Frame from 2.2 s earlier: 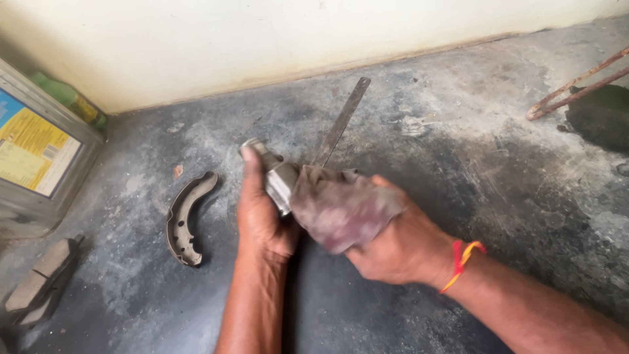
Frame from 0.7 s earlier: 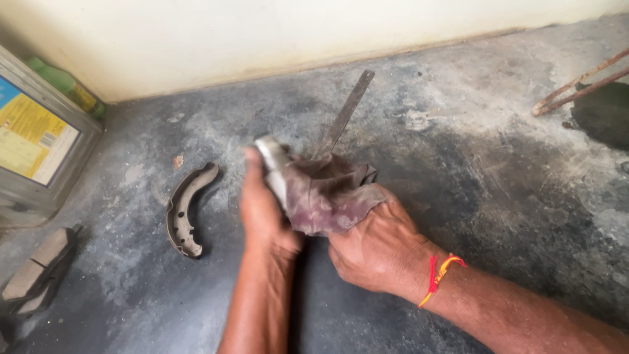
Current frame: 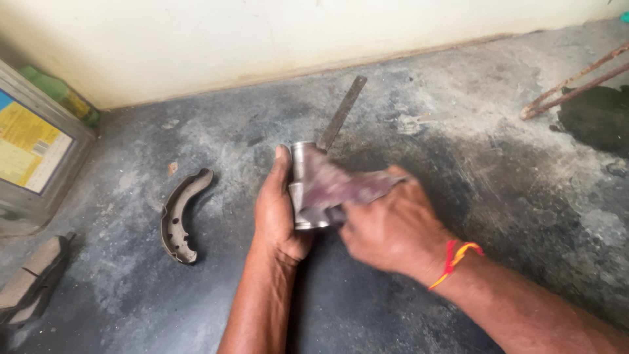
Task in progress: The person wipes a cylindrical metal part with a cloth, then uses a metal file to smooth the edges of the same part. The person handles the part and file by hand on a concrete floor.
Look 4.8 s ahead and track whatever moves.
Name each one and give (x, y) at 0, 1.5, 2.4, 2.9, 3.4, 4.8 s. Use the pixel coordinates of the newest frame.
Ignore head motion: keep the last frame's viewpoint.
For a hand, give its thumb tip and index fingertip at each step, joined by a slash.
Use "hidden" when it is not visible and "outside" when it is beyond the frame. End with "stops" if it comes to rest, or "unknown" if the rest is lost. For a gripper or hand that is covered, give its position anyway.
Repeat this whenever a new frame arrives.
stepped cylindrical metal part: (307, 187) (295, 185) (334, 201) (335, 188) (336, 181) (273, 196)
purple-grey cloth rag: (342, 187) (330, 186) (360, 239) (363, 231) hidden (385, 178)
left hand: (276, 151)/(314, 164) (272, 154)/(287, 170) (342, 179)/(324, 165) (338, 174)/(323, 168) (337, 169)/(327, 169) (231, 165)/(274, 158)
right hand: (357, 215)/(345, 195) (342, 182)/(333, 153) (333, 238)/(339, 205) (341, 231)/(344, 195) (353, 200)/(363, 181) (380, 161)/(368, 152)

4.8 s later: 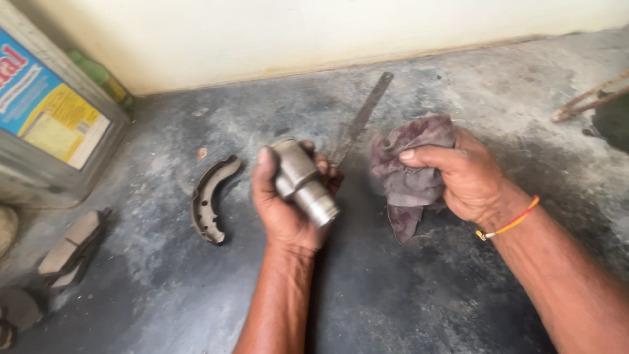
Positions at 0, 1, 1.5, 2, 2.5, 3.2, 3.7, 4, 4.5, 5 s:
stepped cylindrical metal part: (304, 183) (322, 181) (313, 172) (324, 172) (307, 180) (296, 178) (315, 179) stops
purple-grey cloth rag: (413, 172) (372, 210) (350, 185) (376, 199) (413, 148) (430, 134) stops
long flat metal file blade: (360, 122) (360, 122) (360, 122) (360, 122) (360, 122) (365, 137) (378, 148) (350, 162) (348, 157) (350, 168)
left hand: (268, 151)/(306, 147) (284, 147)/(308, 153) (272, 142)/(313, 157) (280, 140)/(314, 142) (261, 133)/(317, 142) (248, 137)/(307, 139) (272, 142)/(311, 141) (266, 145)/(311, 142) (285, 139)/(300, 139) (285, 139)/(296, 139)
right hand: (410, 155)/(397, 147) (348, 180)/(351, 182) (333, 204)/(341, 184) (367, 170)/(364, 164) (390, 159)/(407, 141) (363, 192)/(345, 178) (378, 197)/(396, 171) (383, 197)/(383, 168) (375, 194)/(388, 171) (378, 194)/(385, 181)

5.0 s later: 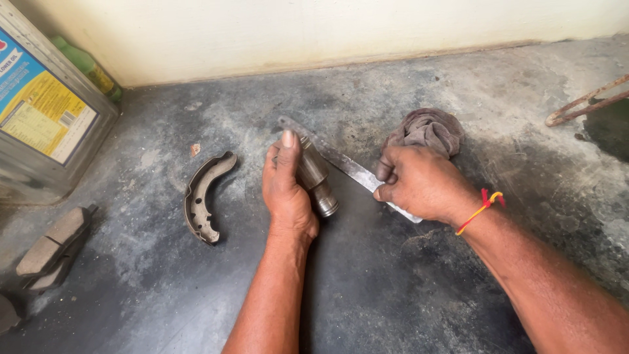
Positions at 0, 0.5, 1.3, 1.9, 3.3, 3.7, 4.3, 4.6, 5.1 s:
stepped cylindrical metal part: (313, 176) (319, 172) (315, 173) (313, 172) (304, 181) (296, 185) stops
long flat metal file blade: (349, 167) (447, 89) (479, 113) (478, 115) (474, 118) (471, 122) (468, 127) (469, 130) (474, 136)
left hand: (287, 136)/(296, 137) (299, 130)/(296, 136) (309, 138)/(287, 144) (305, 138)/(289, 143) (294, 149)/(286, 146) (277, 159)/(269, 148) (267, 151)/(252, 145) (262, 156)/(242, 142) (260, 154)/(256, 147)
right hand: (378, 194)/(385, 180) (380, 155)/(376, 158) (369, 160)/(378, 149) (368, 168)/(380, 151) (358, 170)/(371, 152) (349, 180)/(364, 161) (347, 179)/(361, 162) (348, 179)/(363, 162) (347, 184)/(361, 165)

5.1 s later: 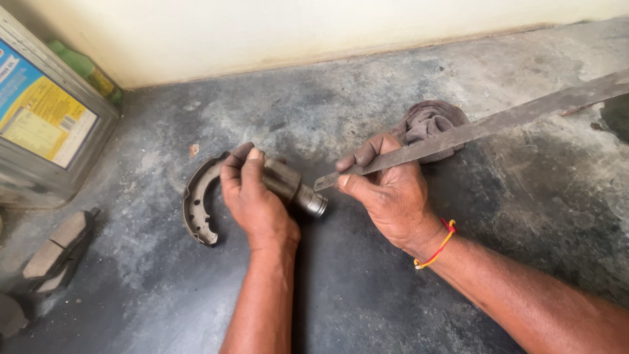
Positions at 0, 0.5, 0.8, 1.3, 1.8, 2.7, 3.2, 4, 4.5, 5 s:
stepped cylindrical metal part: (289, 187) (299, 177) (314, 190) (308, 182) (308, 182) (299, 175) (300, 176) (302, 179) (306, 173) (310, 159)
long flat metal file blade: (477, 130) (483, 120) (483, 122) (471, 112) (475, 115) (471, 111) (467, 111) (449, 107) (423, 110) (421, 112)
left hand: (254, 153)/(250, 145) (288, 138)/(270, 136) (302, 150)/(286, 168) (293, 148)/(283, 155) (304, 151)/(276, 157) (301, 149)/(261, 156) (300, 148)/(263, 161) (301, 150)/(270, 154) (308, 156)/(293, 143) (311, 148)/(291, 139)
right hand: (344, 182)/(358, 162) (358, 167)/(372, 148) (356, 170)/(368, 148) (368, 161)/(375, 140) (369, 162)/(378, 141) (356, 173)/(365, 150) (355, 175)/(362, 150) (351, 180)/(358, 158) (352, 179)/(354, 155) (356, 173)/(356, 152)

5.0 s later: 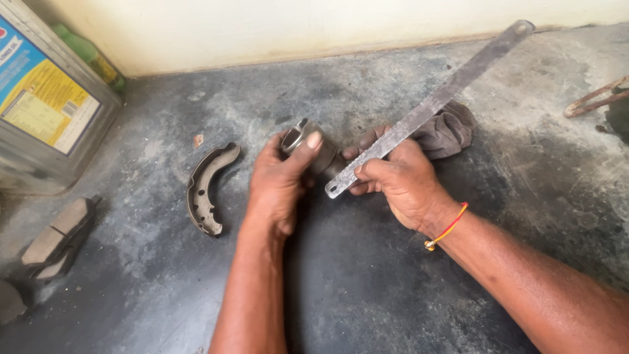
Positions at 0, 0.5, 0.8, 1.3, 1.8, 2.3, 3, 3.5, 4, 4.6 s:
long flat metal file blade: (429, 108) (474, 108) (463, 110) (478, 99) (472, 106) (475, 97) (491, 96) (480, 92) (456, 98) (491, 91)
left hand: (320, 141)/(297, 132) (312, 124)/(297, 140) (314, 127)/(305, 148) (319, 124)/(306, 150) (316, 123)/(307, 149) (314, 122)/(306, 151) (314, 125)/(301, 148) (311, 130)/(301, 141) (327, 134)/(294, 141) (330, 134)/(302, 139)
right hand: (362, 168)/(362, 147) (381, 143)/(385, 136) (378, 150)/(383, 138) (373, 153)/(379, 139) (375, 150)/(382, 136) (373, 149)/(378, 135) (382, 141)/(389, 126) (379, 146)/(384, 133) (371, 156)/(375, 140) (379, 145)/(386, 132)

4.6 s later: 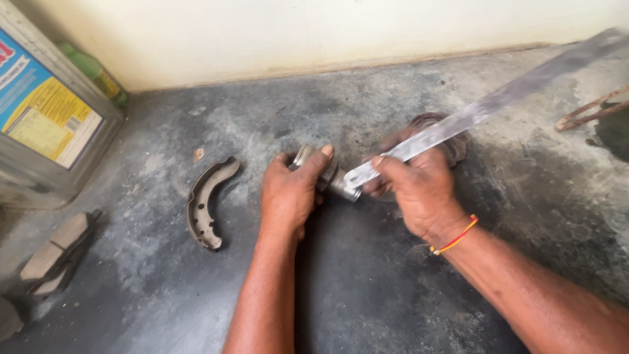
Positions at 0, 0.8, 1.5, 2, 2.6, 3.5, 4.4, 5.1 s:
stepped cylindrical metal part: (325, 173) (323, 184) (325, 181) (328, 189) (330, 186) (335, 184) (336, 184) (337, 178)
long flat metal file blade: (485, 108) (475, 108) (478, 102) (501, 101) (509, 98) (510, 93) (491, 117) (515, 112)
left hand: (329, 149)/(302, 153) (326, 156)/(291, 168) (333, 173)/(303, 169) (329, 163)/(307, 175) (326, 199)/(311, 170) (322, 170)/(316, 169) (314, 161)/(315, 175) (339, 203)/(325, 161)

